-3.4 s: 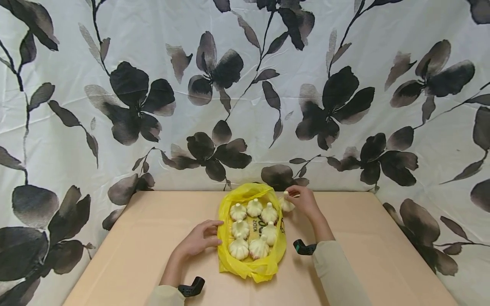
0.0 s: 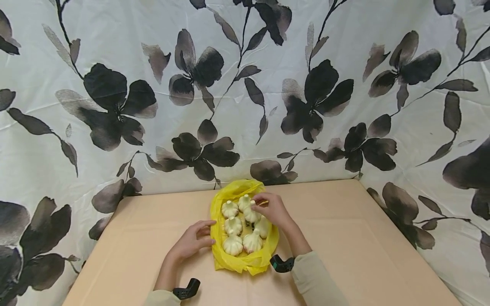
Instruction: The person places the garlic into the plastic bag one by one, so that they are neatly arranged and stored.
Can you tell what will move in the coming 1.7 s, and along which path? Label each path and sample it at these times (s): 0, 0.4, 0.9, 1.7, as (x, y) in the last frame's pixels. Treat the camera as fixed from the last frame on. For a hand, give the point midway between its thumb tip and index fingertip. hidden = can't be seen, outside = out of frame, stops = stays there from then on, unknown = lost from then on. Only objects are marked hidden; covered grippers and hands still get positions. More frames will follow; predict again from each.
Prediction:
white garlic bulb: (252, 213) (248, 218) (245, 221) (245, 223)
right hand: (250, 206) (246, 211) stops

